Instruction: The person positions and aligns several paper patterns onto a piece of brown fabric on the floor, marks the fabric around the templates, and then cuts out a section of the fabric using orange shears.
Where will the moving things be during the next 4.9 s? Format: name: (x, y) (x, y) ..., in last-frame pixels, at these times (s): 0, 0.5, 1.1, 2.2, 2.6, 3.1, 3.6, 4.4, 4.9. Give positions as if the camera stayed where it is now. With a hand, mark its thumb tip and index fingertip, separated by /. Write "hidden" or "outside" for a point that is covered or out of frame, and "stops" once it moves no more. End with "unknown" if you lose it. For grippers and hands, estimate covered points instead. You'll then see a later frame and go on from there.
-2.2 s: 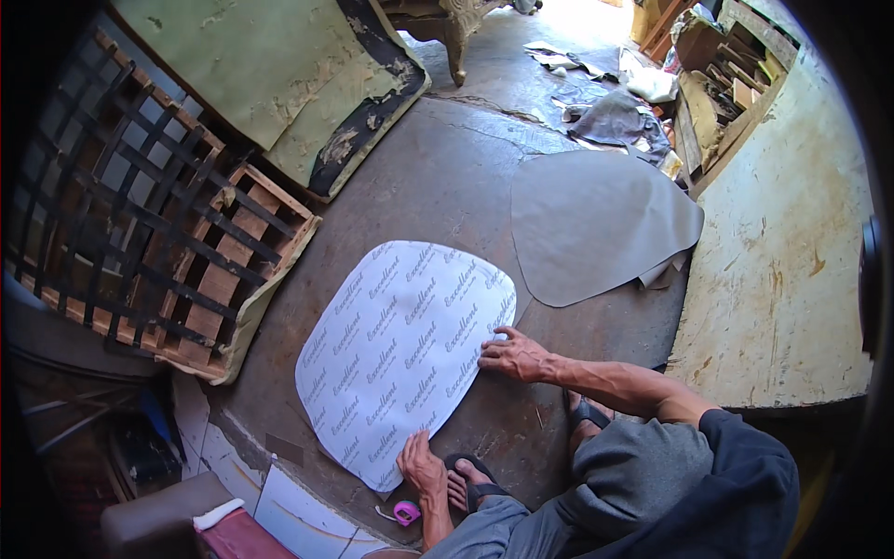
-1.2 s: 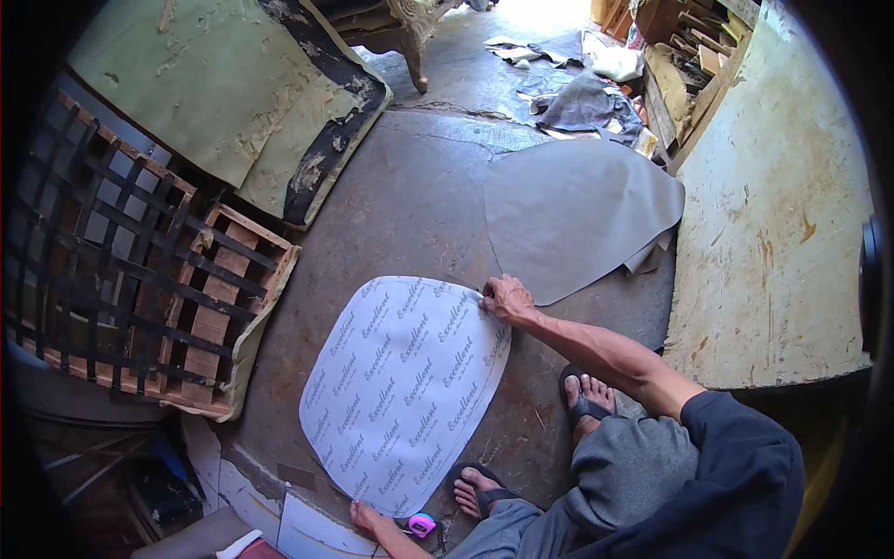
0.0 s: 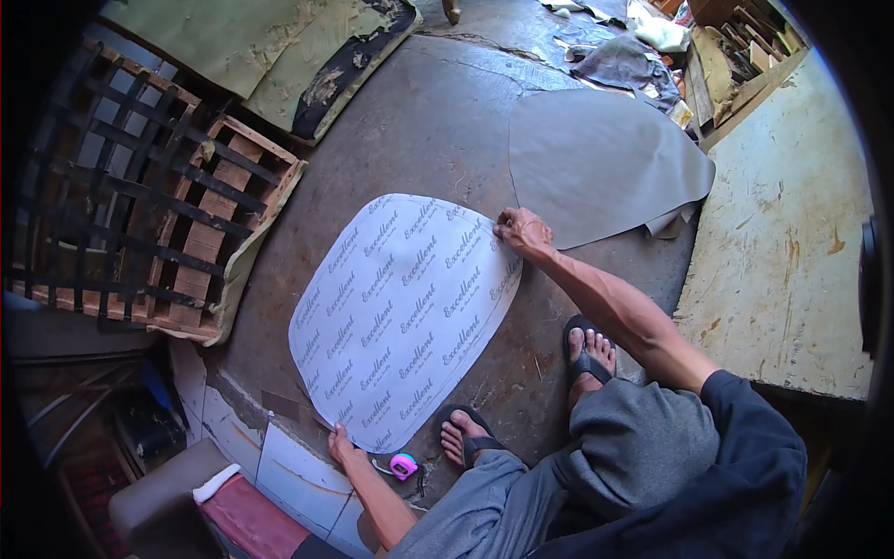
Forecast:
rounded brown vinyl panel with white printed backing: (402, 313) (397, 317) (400, 313) (399, 313) (401, 312) (394, 315) (405, 298) (417, 291) (411, 293)
left hand: (335, 419)/(337, 419) (344, 418)/(340, 426) (340, 413)/(338, 421) (343, 414)/(340, 419) (345, 414)/(341, 420) (339, 413)/(327, 420) (374, 198)/(368, 191) (386, 196)/(381, 192) (378, 215)/(373, 215)
right hand: (496, 227)/(500, 221) (492, 231)/(499, 223) (493, 226)/(499, 219) (492, 228)/(499, 221) (493, 226)/(497, 216) (485, 226)/(491, 216) (480, 231)/(490, 221) (486, 242)/(491, 228) (486, 244)/(490, 227)

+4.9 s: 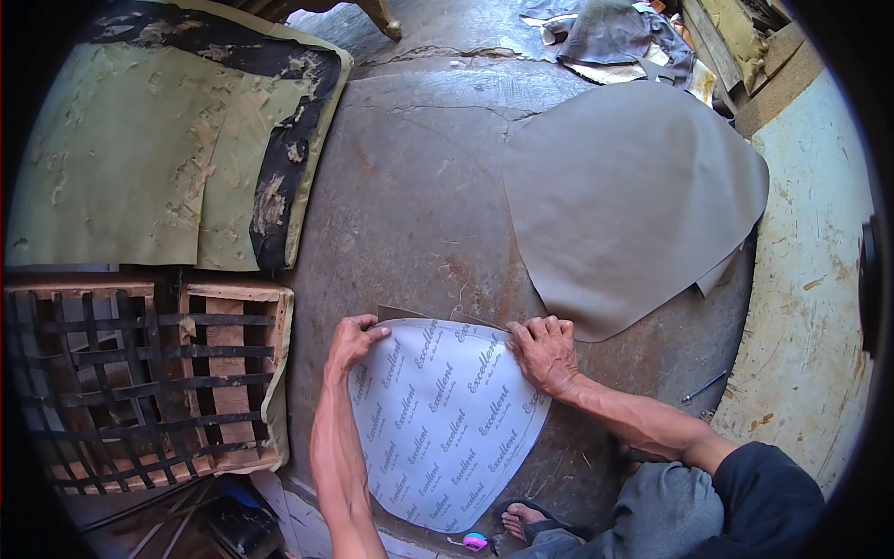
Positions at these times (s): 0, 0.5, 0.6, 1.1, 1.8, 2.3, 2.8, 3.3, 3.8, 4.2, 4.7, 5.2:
rounded brown vinyl panel with white printed backing: (444, 415) (446, 418) (442, 426) (426, 430) (456, 456) (445, 462) (416, 431) (428, 432) (436, 447) (437, 452) (437, 451) (433, 460)
left hand: (387, 329)/(383, 324) (399, 380)/(377, 346) (398, 394)/(373, 361) (366, 387)/(362, 376) (456, 497)/(465, 486) (426, 470)/(430, 463) (357, 400)/(351, 391) (428, 437)/(408, 424) (516, 465)/(508, 456) (514, 461)/(510, 455) (514, 461)/(509, 455) (498, 467)/(492, 459)
right hand: (512, 343)/(513, 323) (515, 342)/(515, 324) (515, 342)/(515, 323) (517, 341)/(516, 322) (524, 336)/(519, 317) (521, 334)/(519, 315) (519, 334)/(518, 316) (521, 330)/(521, 313) (513, 323)/(515, 305) (510, 322)/(513, 304) (510, 321)/(513, 303) (537, 417)/(512, 417)

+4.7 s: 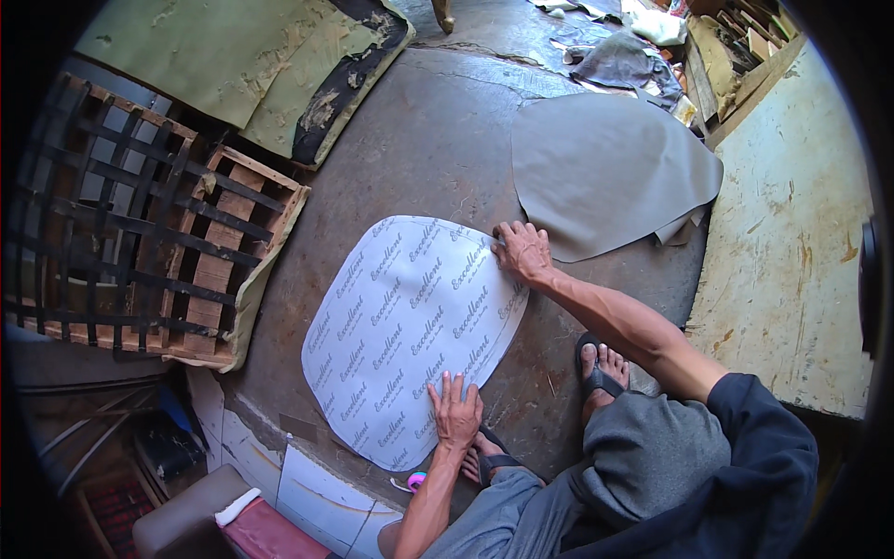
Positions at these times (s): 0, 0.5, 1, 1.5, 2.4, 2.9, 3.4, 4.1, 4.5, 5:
rounded brown vinyl panel with white printed backing: (412, 334) (410, 333) (424, 343) (433, 313) (408, 268) (404, 279) stops
frame of joined vinyl strips with white printed backing: hidden hidden (460, 397) (445, 328) (419, 283) (412, 290) (418, 288) stops
left hand: (475, 394)/(472, 385) (460, 392)/(456, 382) (388, 475)/(393, 462) (324, 334)/(318, 322) (365, 389)/(355, 395) (369, 399)/(358, 403) (373, 397)/(364, 400) (418, 405)/(408, 404) (480, 415)/(473, 411) (481, 421)/(477, 417)
right hand: (495, 244)/(499, 232) (507, 337)/(484, 332) (510, 333)/(497, 329) (422, 204)/(406, 182) (529, 243)/(540, 233) (544, 242)/(548, 224) (544, 241)/(548, 223) (495, 293)/(498, 276) outside (537, 330)/(556, 348)

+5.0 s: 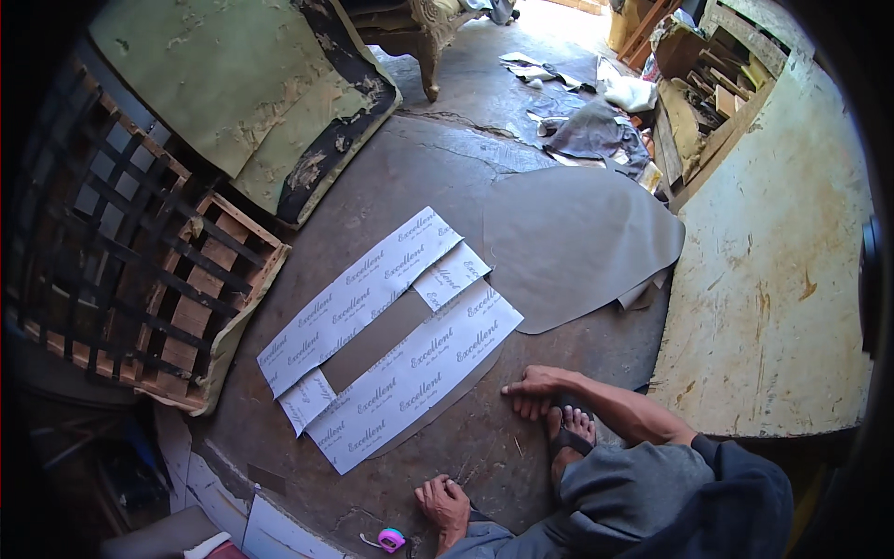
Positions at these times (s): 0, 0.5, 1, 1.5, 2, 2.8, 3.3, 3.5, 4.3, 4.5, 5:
rounded brown vinyl panel with white printed backing: (377, 341) (377, 341) (377, 341) (377, 341) (377, 341) (377, 341) (377, 341) (377, 341) (371, 344) (306, 377) (285, 403)
frame of joined vinyl strips with white printed backing: (388, 351) (388, 351) (388, 351) (388, 351) (388, 351) (388, 351) (388, 351) (388, 351) (384, 350) (333, 366) (326, 406)
left hand: (450, 482)/(445, 478) (451, 480)/(447, 476) (455, 476)/(452, 472) (456, 476)/(454, 472) (457, 476)/(454, 472) (455, 478)/(453, 474) (448, 483)/(445, 480) (451, 480)/(447, 477) (369, 406)/(350, 383) (325, 436)/(304, 420) (367, 432)/(353, 421)

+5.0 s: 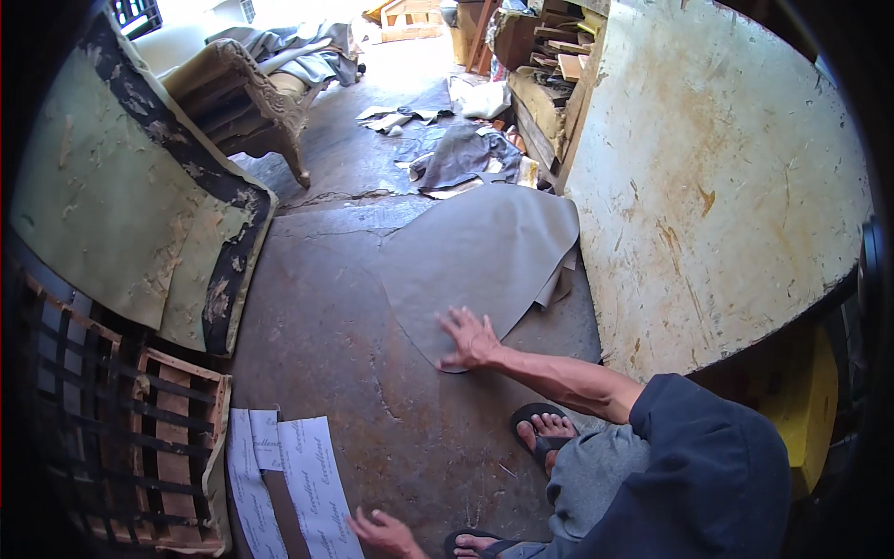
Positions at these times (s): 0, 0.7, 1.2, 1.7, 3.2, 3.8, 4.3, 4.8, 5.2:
rounded brown vinyl panel: (478, 266) (384, 440) stops
brown vinyl strip with white ends: (556, 285) (556, 285) (517, 293) (389, 493) (411, 473) (417, 453) (405, 479) (480, 405) (437, 446)
left hand: (372, 509)/(355, 504) (376, 534)/(367, 529) (382, 534)/(361, 534) (385, 529)/(376, 519) (354, 508)/(314, 513) (338, 512)/(321, 519) (344, 543)/(322, 550) (432, 442)/(421, 422) (447, 446)/(438, 420)
right hand: (446, 338)/(451, 312) (466, 358)/(465, 343) (508, 315)/(510, 310) (506, 406)/(502, 392) (508, 406)/(504, 395) (534, 408)/(531, 394) (540, 409)/(535, 396) (631, 452)/(622, 443) unknown

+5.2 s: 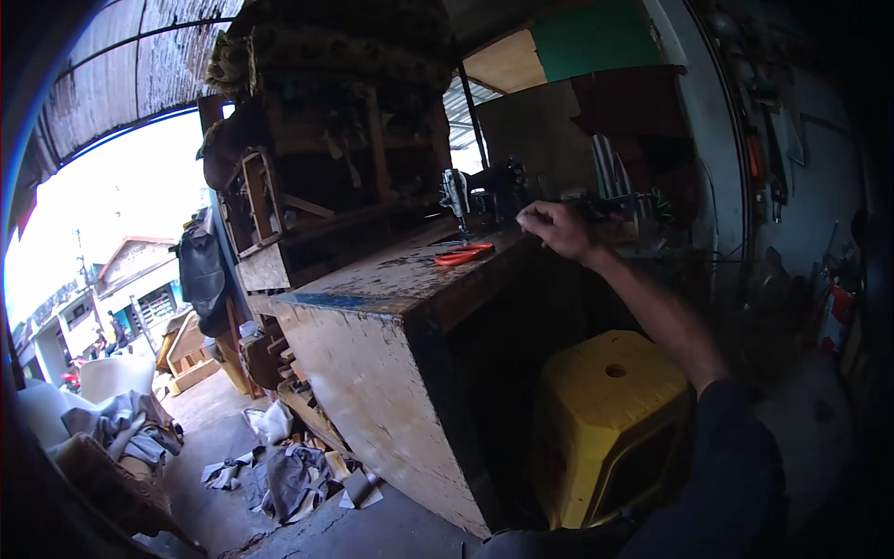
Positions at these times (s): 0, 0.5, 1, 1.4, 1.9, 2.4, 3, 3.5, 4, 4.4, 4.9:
orange-handled shears: (461, 254) (473, 384) (482, 501) outside outside outside outside outside outside outside outside

